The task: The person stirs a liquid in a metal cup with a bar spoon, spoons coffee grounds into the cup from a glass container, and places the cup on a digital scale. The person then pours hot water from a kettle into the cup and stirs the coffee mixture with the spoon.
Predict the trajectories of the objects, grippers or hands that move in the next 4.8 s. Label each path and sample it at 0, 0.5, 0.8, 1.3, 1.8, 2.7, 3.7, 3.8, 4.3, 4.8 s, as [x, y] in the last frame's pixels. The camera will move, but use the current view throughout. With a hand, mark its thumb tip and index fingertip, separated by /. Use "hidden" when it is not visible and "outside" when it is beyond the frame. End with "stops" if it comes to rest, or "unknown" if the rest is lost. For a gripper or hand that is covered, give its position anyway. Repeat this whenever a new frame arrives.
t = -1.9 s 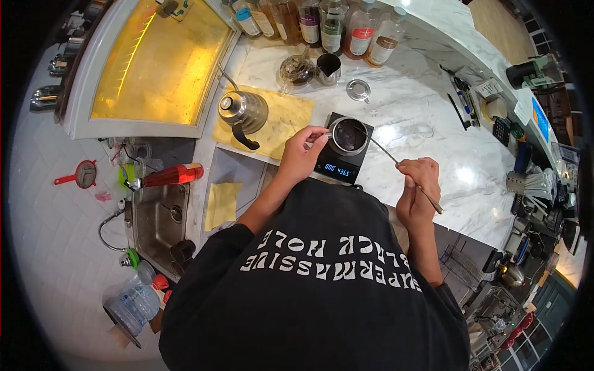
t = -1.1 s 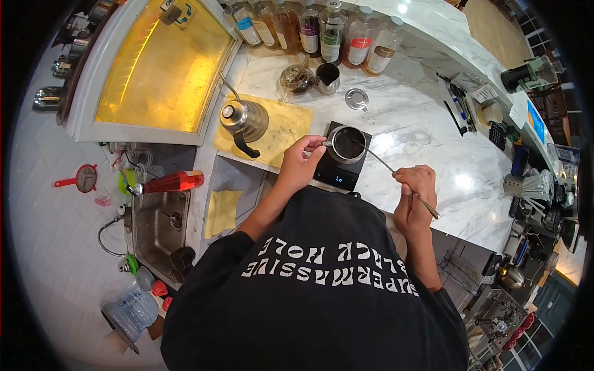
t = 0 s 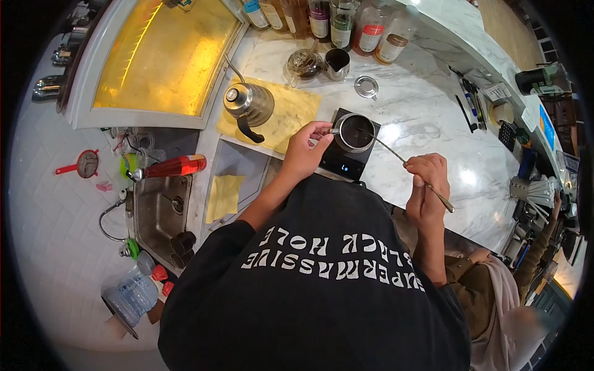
long metal bar spoon: [407, 164] [407, 162] [416, 159] [415, 154] [419, 143] [417, 148] [420, 143] [421, 149] [414, 149] [414, 146]
right hand: [413, 171]/[410, 166] [412, 167]/[410, 164] [421, 163]/[419, 160] [418, 155]/[417, 152] [421, 146]/[422, 144] [420, 152]/[420, 149] [422, 147]/[422, 145] [422, 151]/[421, 148] [414, 150]/[413, 149] [418, 148]/[416, 146]

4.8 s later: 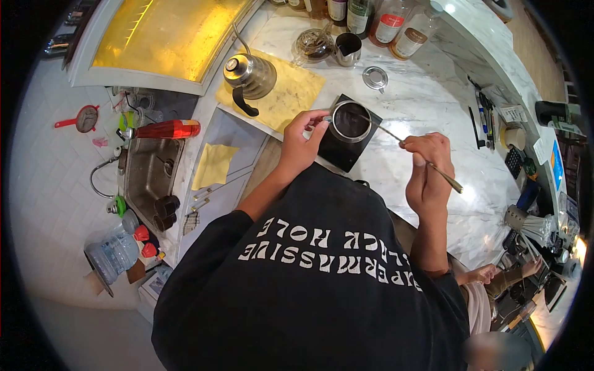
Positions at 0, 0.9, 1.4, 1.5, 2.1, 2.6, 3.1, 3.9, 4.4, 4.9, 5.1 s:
long metal bar spoon: [407, 146] [413, 150] [404, 149] [407, 147] [404, 155] [403, 152] [410, 156] [405, 157] [408, 152] [409, 159] [405, 153]
right hand: [412, 149]/[409, 147] [417, 153]/[415, 151] [408, 155]/[407, 151] [410, 152]/[408, 148] [409, 160]/[406, 155] [410, 159]/[406, 153] [416, 161]/[412, 155] [412, 165]/[406, 158] [414, 159]/[410, 154] [414, 164]/[410, 159] [411, 161]/[407, 154]

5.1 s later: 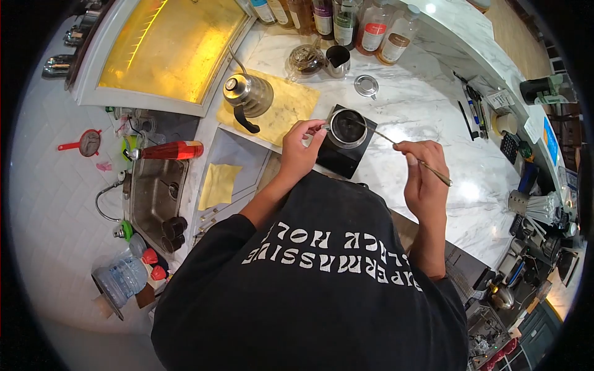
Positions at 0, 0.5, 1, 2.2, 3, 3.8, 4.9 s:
long metal bar spoon: [400, 147] [403, 150] [399, 152] [395, 173] [364, 184] [368, 181] [383, 177]
right hand: [407, 154]/[403, 148] [408, 157]/[404, 151] [404, 158]/[400, 152] [411, 178]/[406, 177] [376, 198]/[372, 190] [385, 207]/[377, 191] [413, 217]/[405, 203]

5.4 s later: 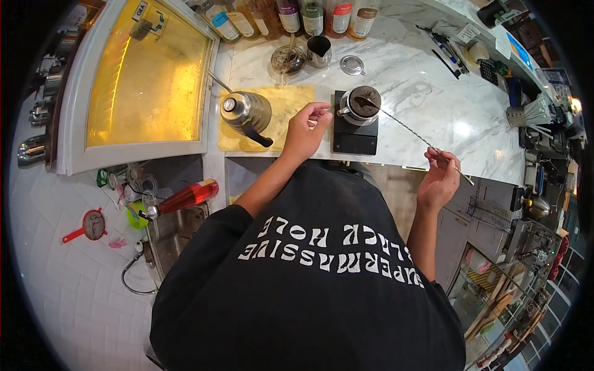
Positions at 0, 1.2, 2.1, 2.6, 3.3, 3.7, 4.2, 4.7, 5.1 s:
long metal bar spoon: [414, 134] [425, 115] [372, 42] [371, 43] [371, 45] [371, 44] [374, 50] [410, 76] [426, 124]
wet coffee filter bag: [365, 101] [361, 87] [317, 45] stops
left hand: [329, 117]/[329, 107] [321, 111]/[320, 104] [305, 104]/[306, 100] [308, 104]/[308, 100] [308, 104]/[308, 101] [310, 103]/[310, 100] [309, 105]/[309, 102] [324, 107]/[322, 102] [340, 113]/[338, 105]
right hand: [454, 162]/[444, 152] [469, 139]/[455, 129] [402, 40]/[390, 40] [399, 42]/[387, 42] [401, 45]/[388, 45] [400, 45]/[388, 45] [405, 52]/[393, 51] [454, 92]/[441, 86] [463, 146]/[449, 135]

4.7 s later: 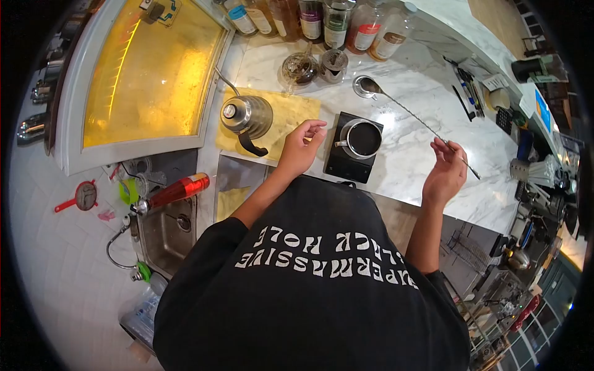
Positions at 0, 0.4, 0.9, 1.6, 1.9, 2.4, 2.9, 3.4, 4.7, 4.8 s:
long metal bar spoon: [420, 122] [420, 180] [400, 190] [387, 198] [388, 196] [383, 197] [385, 190] [375, 196] stops
left hand: [324, 133]/[324, 125] [339, 145]/[339, 134] [341, 147]/[339, 142] [343, 146]/[341, 142] [342, 147]/[339, 143] stops
right hand: [460, 151]/[449, 141] [450, 211]/[440, 196] [412, 211]/[408, 202] [396, 213]/[390, 206] [396, 210]/[392, 204] [394, 210]/[387, 204] [392, 203]/[389, 199] [383, 211]/[378, 206] stops

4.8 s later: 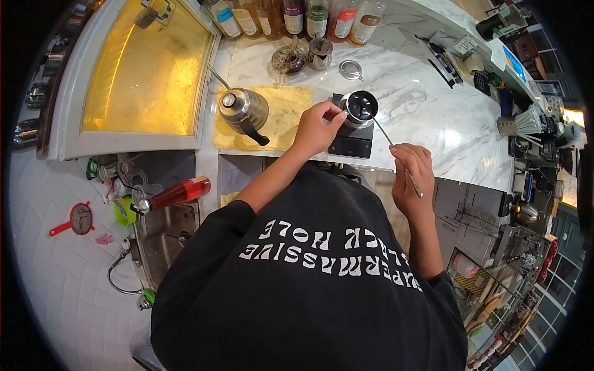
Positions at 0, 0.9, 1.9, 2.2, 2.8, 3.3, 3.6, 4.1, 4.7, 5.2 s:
long metal bar spoon: [391, 145] [390, 150] [401, 138] [399, 138] [392, 147] [391, 148] [391, 150] [394, 148] [396, 144] [401, 144]
right hand: [397, 159]/[395, 151] [395, 164]/[393, 157] [410, 150]/[405, 143] [407, 151]/[403, 143] [400, 162]/[395, 155] [398, 165]/[396, 157] [399, 167]/[396, 159] [401, 163]/[399, 155] [406, 156]/[400, 151] [410, 156]/[404, 148]

